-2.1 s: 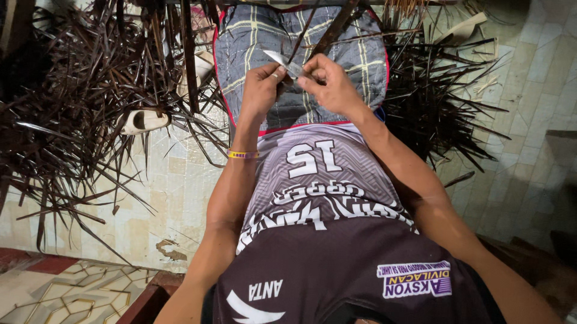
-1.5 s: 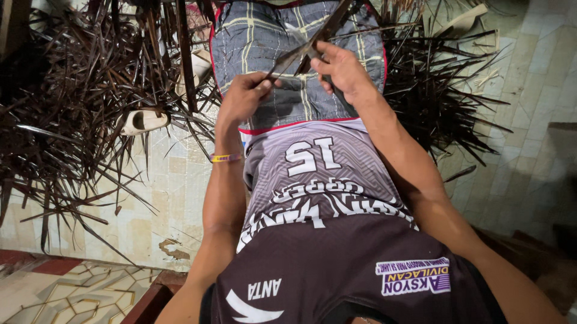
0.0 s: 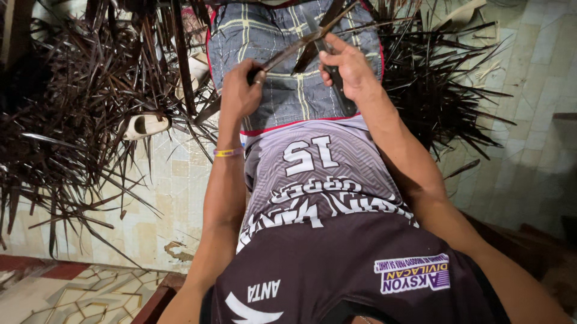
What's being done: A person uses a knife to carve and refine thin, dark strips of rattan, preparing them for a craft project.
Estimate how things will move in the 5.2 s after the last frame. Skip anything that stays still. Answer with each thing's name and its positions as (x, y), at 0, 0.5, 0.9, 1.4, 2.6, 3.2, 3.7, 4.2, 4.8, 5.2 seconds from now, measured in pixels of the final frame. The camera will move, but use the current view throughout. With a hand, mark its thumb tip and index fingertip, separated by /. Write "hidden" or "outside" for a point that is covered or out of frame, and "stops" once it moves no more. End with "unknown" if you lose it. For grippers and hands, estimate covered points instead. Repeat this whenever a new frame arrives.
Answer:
knife with black handle: (328, 59) (316, 63) (336, 51) (331, 53) (349, 65) (357, 56) (338, 60) (341, 57) (344, 65) (345, 63)
thin dark rattan strip: (288, 52) (287, 61) (283, 55) (288, 52) (261, 45) (270, 60) (272, 8) (209, 36) (329, 36) (311, 38)
left hand: (263, 75)/(264, 68) (293, 54)/(294, 56) (265, 67)/(264, 72) (285, 58)/(292, 56) (146, 58)/(146, 48) (273, 61)/(279, 66) outside (175, 31)/(193, 20) (276, 70)/(281, 66) (278, 65)/(284, 59)
right hand: (321, 59)/(322, 36) (311, 66)/(309, 41) (328, 51)/(334, 28) (322, 55)/(323, 32) (335, 40)/(336, 38) (352, 27)/(348, 14) (324, 43)/(316, 38) (327, 43)/(319, 30) (336, 33)/(332, 33) (339, 31)/(335, 34)

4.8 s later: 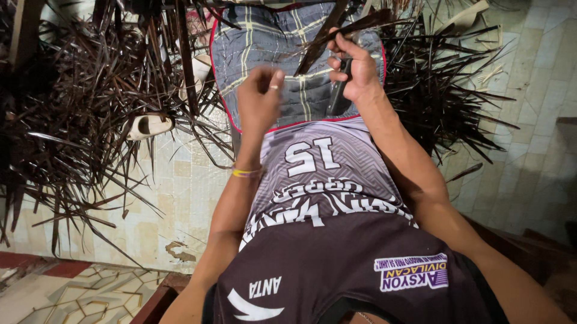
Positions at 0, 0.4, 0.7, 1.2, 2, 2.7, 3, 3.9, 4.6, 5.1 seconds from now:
knife with black handle: (346, 67) (347, 65) (305, 64) (311, 59) (308, 62) (302, 69) (303, 66) (299, 66) (309, 57) (323, 40)
thin dark rattan strip: (332, 38) (314, 40) (297, 27) (297, 36) (288, 41) (299, 38) (301, 39) (286, 51) (293, 45) (257, 49)
left hand: (279, 71)/(283, 67) (281, 67)/(287, 61) (274, 68)/(284, 55) (272, 75)/(280, 57) (263, 77)/(271, 66) (269, 76)/(279, 62) (272, 76)/(279, 60) (264, 79)/(270, 64) (270, 83)/(277, 69) (241, 93)/(250, 80)
right hand: (338, 36)/(335, 35) (341, 34)/(337, 36) (300, 69)/(298, 52) (308, 67)/(303, 43) (306, 63)/(312, 61) (296, 76)/(292, 52) (299, 75)/(297, 49) (299, 73)/(297, 59) (307, 62)/(300, 42) (320, 46)/(322, 27)

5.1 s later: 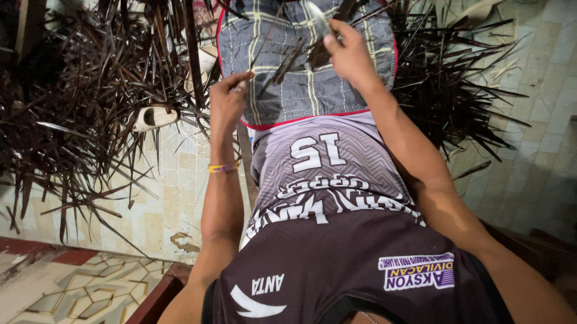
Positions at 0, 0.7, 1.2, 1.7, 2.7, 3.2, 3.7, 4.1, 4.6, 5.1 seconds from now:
knife with black handle: (330, 34) (301, 70) (346, 56) (315, 79) (315, 79) (354, 51) (319, 80) (363, 57) (325, 76) (371, 50)
thin dark rattan strip: (263, 43) (287, 51) (295, 53) (292, 53) (292, 55) (291, 59) (295, 56) (291, 59) (295, 56) (287, 65)
left hand: (246, 87)/(255, 74) (282, 70)/(288, 67) (277, 87)/(283, 77) (283, 71)/(290, 78) (286, 72)/(290, 79) (273, 89)/(277, 95) (285, 73)/(292, 84) (268, 91)/(272, 98) (288, 75)/(293, 87) (260, 88)/(267, 95)
right hand: (327, 41)/(330, 20) (298, 71)/(289, 48) (335, 33)/(325, 14) (303, 76)/(285, 57) (304, 75)/(284, 58) (344, 30)/(329, 20) (307, 77)/(287, 62) (350, 26)/(339, 12) (312, 68)/(295, 58) (368, 9)/(344, 18)

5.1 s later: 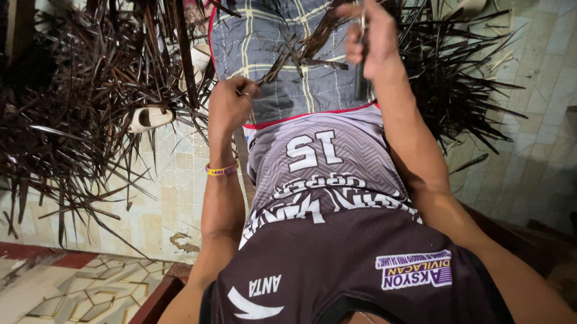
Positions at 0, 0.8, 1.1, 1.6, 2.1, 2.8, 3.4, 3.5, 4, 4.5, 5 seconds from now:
knife with black handle: (363, 45) (328, 60) (334, 56) (339, 58) (331, 65) (341, 59) (339, 64) (317, 80) (338, 63) (335, 61) (331, 64)
thin dark rattan strip: (279, 63) (300, 42) (290, 40) (293, 51) (292, 53) (289, 52) (278, 63) (282, 59) (284, 54) stops
left hand: (253, 87)/(260, 94) (282, 39)/(289, 35) (272, 47)/(283, 44) (274, 78)/(281, 90) (272, 80)/(281, 88) (277, 74)/(280, 83) (254, 82)/(258, 90) (271, 72)/(275, 83) (268, 83)/(271, 93) stops
right hand: (359, 4)/(335, 14) (305, 50)/(310, 53) (325, 25)/(295, 38) (323, 39)/(303, 32) (315, 50)/(297, 39) (325, 39)/(309, 29) (322, 43)/(304, 26) (302, 69)/(282, 51) (319, 44)/(302, 38) (320, 39)/(304, 30) (317, 45)/(299, 35)

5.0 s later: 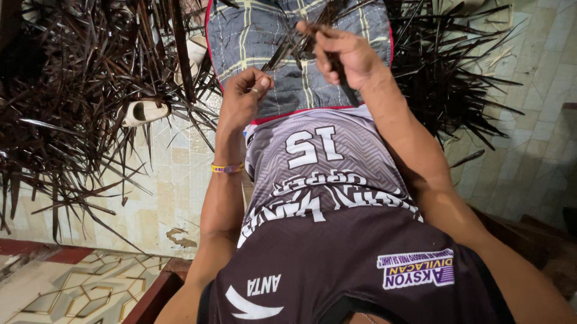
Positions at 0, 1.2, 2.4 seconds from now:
knife with black handle: (332, 59) (323, 66) (346, 50)
left hand: (268, 78)/(269, 89) (285, 61)/(287, 70) (252, 77)/(256, 83)
right hand: (318, 40)/(300, 29) (307, 51)/(290, 40) (334, 17)/(320, 14)

